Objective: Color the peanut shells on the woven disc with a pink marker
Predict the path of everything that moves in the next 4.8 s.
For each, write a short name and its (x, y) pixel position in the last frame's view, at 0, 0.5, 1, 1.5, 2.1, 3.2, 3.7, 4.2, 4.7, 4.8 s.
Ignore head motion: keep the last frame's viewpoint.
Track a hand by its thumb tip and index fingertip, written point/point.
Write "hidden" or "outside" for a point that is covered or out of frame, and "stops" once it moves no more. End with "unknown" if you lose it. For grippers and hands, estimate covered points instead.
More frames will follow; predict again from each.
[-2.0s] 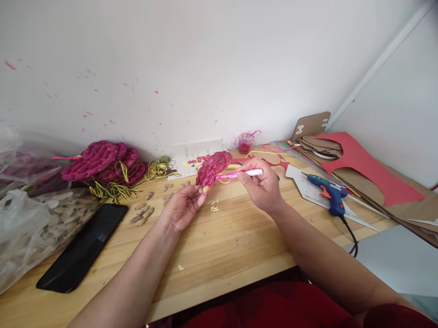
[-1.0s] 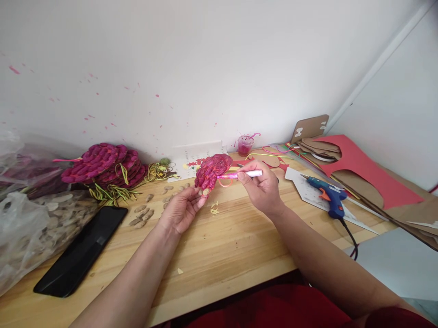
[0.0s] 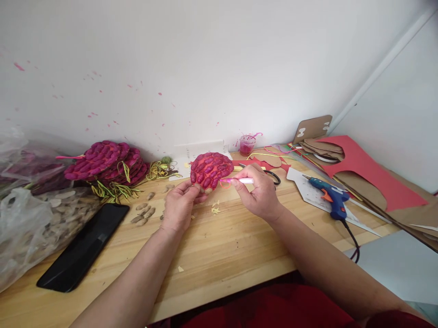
magenta peanut-shell disc: (211, 169) (210, 168) (207, 167) (205, 167) (203, 165) (197, 162) (195, 161) (199, 159) stops
pink and white brush marker: (237, 180) (235, 180) (266, 130) (250, 136) (257, 129) (225, 173) (220, 179) stops
left hand: (208, 184)/(202, 184) (207, 183)/(201, 183) (208, 184)/(201, 182) (206, 183)/(200, 182) (203, 181)/(199, 180) (198, 179)/(193, 181) (200, 179)/(192, 180) (204, 181)/(194, 181) stops
right hand: (233, 179)/(235, 183) (233, 179)/(234, 181) (260, 128)/(264, 131) (246, 136)/(249, 138) (255, 126)/(257, 131) (222, 170)/(225, 171) (217, 179)/(218, 180) stops

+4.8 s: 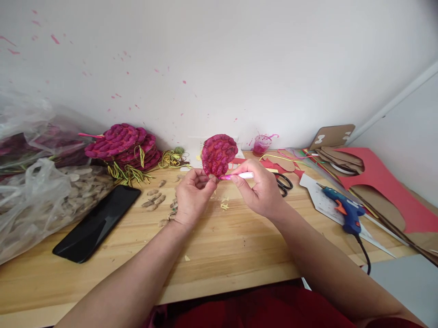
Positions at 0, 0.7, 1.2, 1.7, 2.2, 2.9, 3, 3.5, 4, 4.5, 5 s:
magenta peanut-shell disc: (219, 154) (220, 153) (219, 152) (216, 149) (217, 149) (223, 150) (223, 150) (225, 152) (220, 150) (219, 163) (220, 170)
pink and white brush marker: (237, 176) (243, 171) (245, 169) (249, 166) (250, 165) (252, 165) (252, 166) (250, 168) (250, 166) (241, 173) (236, 180)
left hand: (222, 177)/(210, 176) (221, 178)/(209, 178) (220, 175)/(209, 175) (219, 174)/(208, 174) (219, 174)/(208, 175) (222, 176)/(210, 175) (221, 176)/(210, 175) (222, 177)/(212, 174) (221, 175)/(209, 174) (221, 180)/(212, 176) (222, 184)/(216, 182)
right hand: (234, 174)/(235, 177) (239, 170)/(241, 173) (241, 167)/(244, 170) (246, 162)/(248, 167) (248, 161)/(250, 166) (250, 161)/(252, 166) (249, 162)/(251, 166) (246, 164)/(249, 168) (248, 162)/(251, 167) (236, 170)/(239, 174) (230, 179)/(233, 182)

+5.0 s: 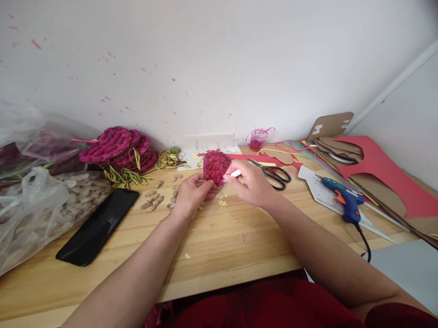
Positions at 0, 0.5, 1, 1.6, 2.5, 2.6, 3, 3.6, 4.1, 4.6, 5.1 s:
magenta peanut-shell disc: (216, 167) (208, 158) (203, 157) (200, 159) (199, 160) (200, 160) (198, 160) (207, 156) stops
pink and white brush marker: (232, 176) (234, 171) (228, 175) (231, 170) (228, 175) (225, 176) (231, 171) (237, 166) (242, 163) (238, 166) (239, 167)
left hand: (219, 181)/(213, 179) (210, 176)/(207, 175) (210, 172)/(204, 173) (204, 173)/(203, 174) stops
right hand: (227, 176)/(229, 178) (231, 169)/(234, 172) (225, 174)/(227, 176) (229, 171)/(230, 174) (225, 177)/(224, 177) (223, 178)/(223, 179) (229, 172)/(228, 174) (237, 165)/(237, 166) (240, 164)/(240, 165) (238, 166)/(238, 166) (237, 166)/(236, 167)

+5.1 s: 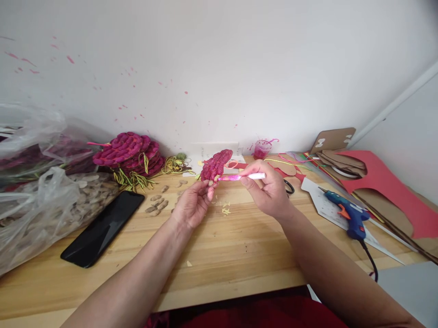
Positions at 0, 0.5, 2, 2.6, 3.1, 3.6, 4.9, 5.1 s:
magenta peanut-shell disc: (216, 165) (213, 163) (211, 164) (210, 162) (209, 158) (208, 159) (212, 162) (212, 162)
pink and white brush marker: (244, 177) (243, 175) (242, 174) (242, 173) (244, 174) (247, 170) (270, 141) (269, 140)
left hand: (207, 184)/(209, 181) (206, 182)/(208, 179) (206, 182)/(206, 180) (206, 181)/(207, 179) (212, 178)/(205, 177) (212, 178)/(205, 178) (217, 179)/(210, 178) (217, 178)/(211, 178)
right hand: (242, 176)/(242, 176) (241, 176)/(241, 177) (242, 174)/(242, 174) (242, 173)/(242, 173) (243, 172)/(243, 173) (246, 169)/(246, 171) (263, 141)/(268, 144) (264, 139)/(269, 143)

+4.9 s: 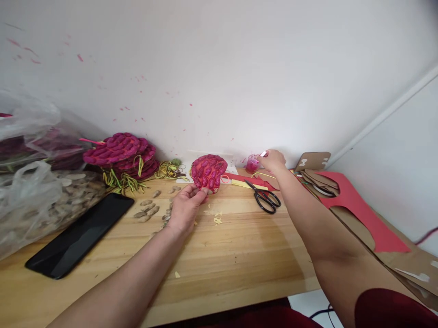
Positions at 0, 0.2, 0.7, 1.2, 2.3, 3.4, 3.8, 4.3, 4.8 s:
pink and white brush marker: (261, 157) (260, 156) (247, 176) (233, 195) (233, 198) (235, 197) (238, 195) stops
right hand: (254, 156)/(259, 160) (256, 155)/(260, 158) (246, 171)/(248, 173) (231, 196)/(230, 195) (230, 199)/(228, 198) (232, 198)/(231, 197) (236, 195)/(235, 195) stops

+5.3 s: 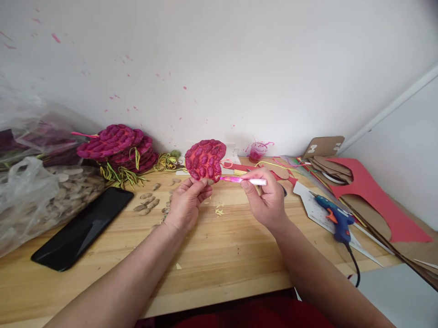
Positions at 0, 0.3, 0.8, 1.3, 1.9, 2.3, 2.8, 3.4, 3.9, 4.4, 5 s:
magenta peanut-shell disc: (205, 159) (205, 158) (209, 161) (211, 161) (209, 158) (210, 156) (209, 156) (207, 157) (208, 157) (210, 158) (215, 159)

